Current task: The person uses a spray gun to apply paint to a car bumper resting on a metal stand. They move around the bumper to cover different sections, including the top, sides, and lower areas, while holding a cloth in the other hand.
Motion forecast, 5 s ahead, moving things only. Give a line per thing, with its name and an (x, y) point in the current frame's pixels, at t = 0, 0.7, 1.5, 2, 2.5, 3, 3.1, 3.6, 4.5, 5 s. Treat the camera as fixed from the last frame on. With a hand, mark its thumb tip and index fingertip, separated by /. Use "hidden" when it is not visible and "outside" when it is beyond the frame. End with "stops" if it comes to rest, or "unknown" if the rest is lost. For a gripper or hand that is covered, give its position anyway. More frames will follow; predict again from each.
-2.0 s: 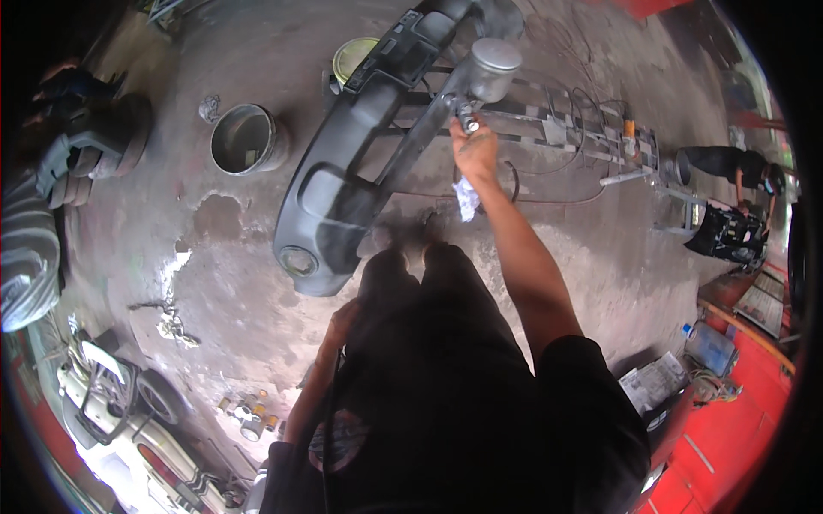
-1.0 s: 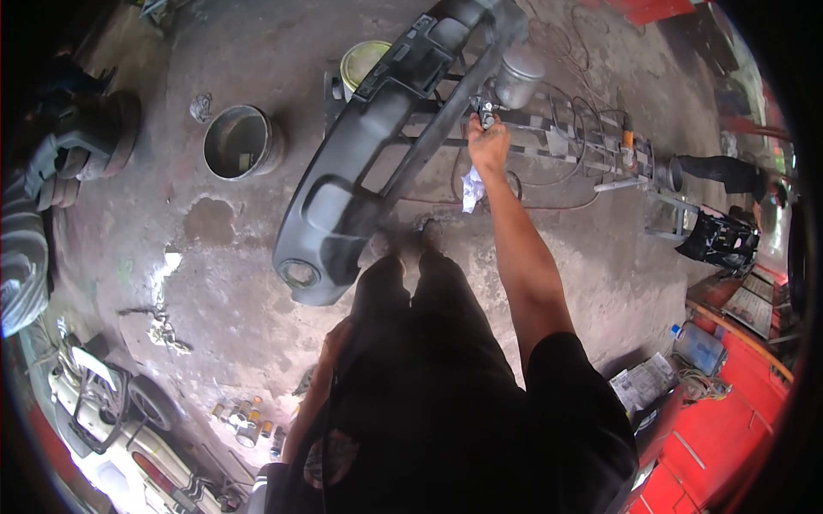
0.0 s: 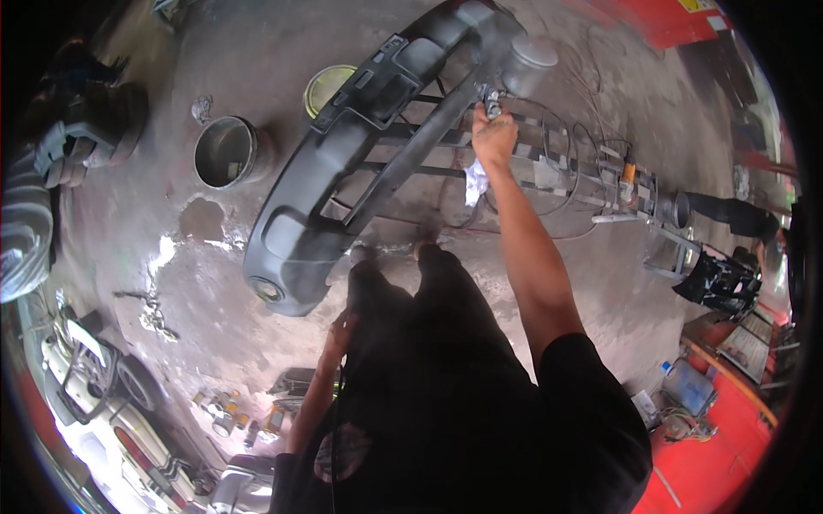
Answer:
silver paint spray gun with cup and white rag: (507, 87) (498, 72) (493, 53) (512, 75) (527, 45) (518, 47) (495, 24) (540, 68) (498, 38) (489, 17)
left hand: (354, 315)/(352, 307) (353, 319)/(352, 305) (347, 307)/(349, 297) (342, 306)/(346, 296) (339, 303)/(343, 291) (339, 303)/(343, 290) (339, 302)/(342, 290) (337, 296)/(341, 288) (362, 305)/(365, 292) (391, 301)/(392, 289)
right hand: (479, 104)/(487, 109) (468, 93)/(473, 93) (473, 80)/(477, 85) (490, 99)/(491, 98) (497, 57)/(492, 66) (482, 67)/(484, 68) (465, 45)/(470, 50) (507, 82)/(502, 86) (493, 66)/(502, 80) (474, 43)/(478, 45)

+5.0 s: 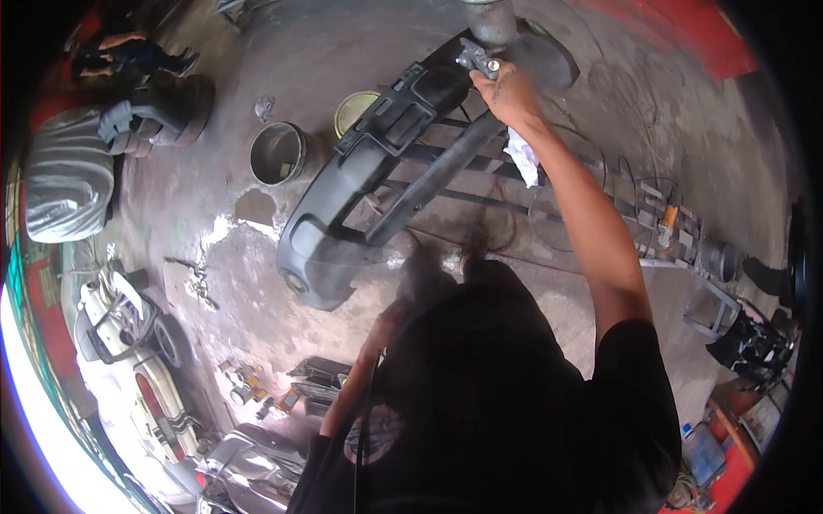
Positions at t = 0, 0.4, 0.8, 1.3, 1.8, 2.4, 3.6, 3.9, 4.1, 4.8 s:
silver paint spray gun with cup and white rag: (486, 46) (405, 94) (476, 44) (459, 97) (457, 146) (460, 181) (510, 148) (502, 146) (513, 137) (517, 140)
left hand: (397, 312)/(401, 302) (406, 311)/(408, 298) (403, 288)/(412, 257) outside outside (436, 316)/(442, 296) (507, 318)/(491, 300) (505, 302)/(489, 294) (502, 300)/(488, 292) (498, 306)/(486, 300)
right hand: (470, 76)/(480, 77) (413, 124)/(429, 131) (462, 77)/(478, 77) (451, 135)/(463, 131) (459, 179)/(464, 172) (468, 221)/(470, 205) (512, 176)/(512, 162) (509, 177)/(507, 168) (519, 165)/(515, 160) (524, 164)/(517, 160)

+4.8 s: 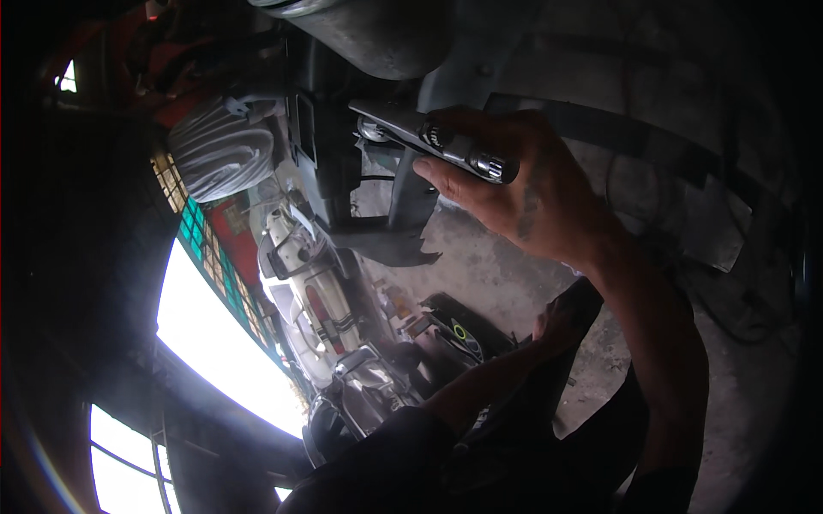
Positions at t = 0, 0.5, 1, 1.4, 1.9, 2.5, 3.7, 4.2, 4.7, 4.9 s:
silver paint spray gun with cup and white rag: (405, 103) (415, 127) (408, 120) (390, 176) (481, 5) outside (218, 64) (172, 106) (174, 94) (170, 33)
left hand: (581, 326)/(574, 308) (582, 329)/(575, 308) (581, 327)/(575, 307) (588, 321)/(582, 304) (570, 373)/(576, 339) (573, 365)/(566, 330) (507, 308)/(516, 289) (506, 316)/(516, 301) (521, 330)/(532, 315) (524, 327)/(536, 314)
right hand: (429, 171)/(430, 154) (454, 195)/(456, 182) (447, 189)/(446, 172) (433, 233)/(428, 209) (470, 118)/(493, 97) (433, 59)/(467, 44) (228, 160)/(288, 79) (163, 148)/(194, 90) (167, 126)/(202, 76) (169, 63)/(205, 17)

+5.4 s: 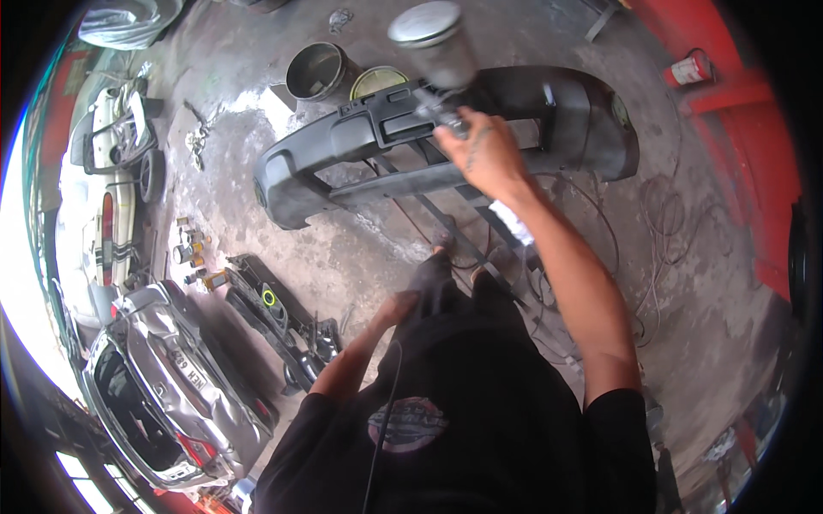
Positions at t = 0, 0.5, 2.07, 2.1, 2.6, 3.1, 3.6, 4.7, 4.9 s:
silver paint spray gun with cup and white rag: (441, 90) (424, 65) (582, 180) (590, 183) (635, 201) (662, 154) (628, 118) (656, 161) (656, 160)
left hand: (413, 300)/(418, 296) (405, 298)/(409, 293) (378, 287)/(385, 286) (374, 286)/(381, 285) (389, 290)/(397, 287) (408, 303)/(413, 295) (414, 300)/(419, 296) unknown
right hand: (440, 127)/(456, 120) (413, 105)/(428, 101) (545, 201)/(546, 207) (555, 201)/(552, 209) (609, 204)/(607, 214) (643, 161)/(644, 169) (615, 139)/(616, 152) (637, 165)/(632, 175) (641, 169)/(632, 179)

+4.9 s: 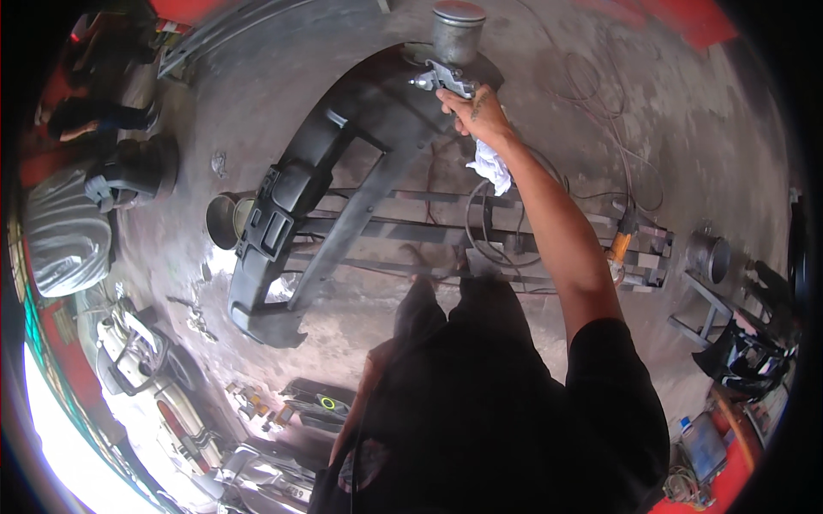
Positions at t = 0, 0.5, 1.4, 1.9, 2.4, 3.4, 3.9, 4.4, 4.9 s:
silver paint spray gun with cup and white rag: (450, 68) (510, 92) (482, 132) (517, 142) (494, 143) (510, 124) (483, 117) (437, 142) (424, 115)
right hand: (442, 91)/(451, 105) (487, 112)/(491, 117) (473, 155)/(474, 161) (497, 150)/(500, 156) (484, 164)/(488, 163) (497, 146)/(500, 151) (475, 144)/(483, 142) (447, 168)/(454, 167) (429, 146)/(439, 145)

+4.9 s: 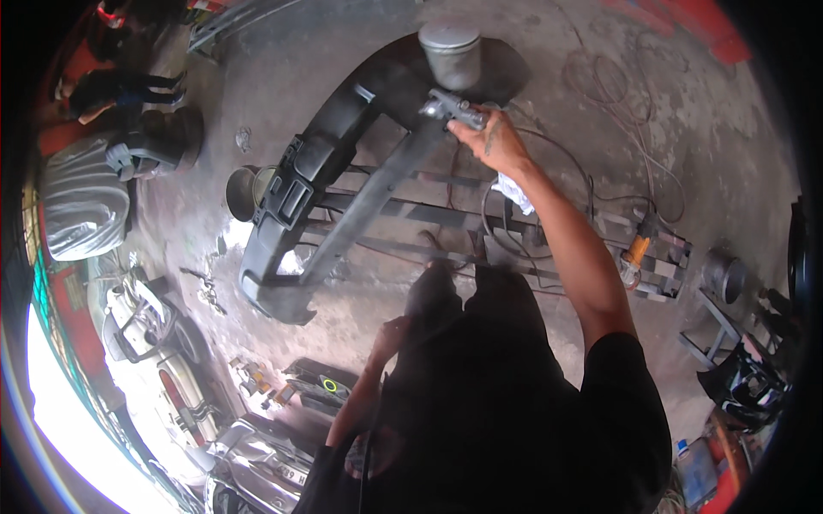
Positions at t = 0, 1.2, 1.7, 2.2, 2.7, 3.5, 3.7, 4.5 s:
silver paint spray gun with cup and white rag: (451, 93) (478, 162) (417, 223) (484, 173) (371, 280) (348, 295) (383, 244) (319, 277)
left hand: (406, 324)/(410, 320) (410, 339)/(412, 331) (393, 359)/(396, 351) (393, 368)/(392, 361) (393, 375)/(394, 368) (391, 371)/(394, 367) (400, 370)/(405, 363) (403, 366)/(407, 362)
right hand: (455, 122)/(464, 124) (465, 189)/(475, 185) (420, 253)/(429, 238) (466, 197)/(480, 191) (385, 306)/(391, 289) (358, 319)/(366, 303) (382, 273)/(394, 259) (330, 304)/(340, 292)

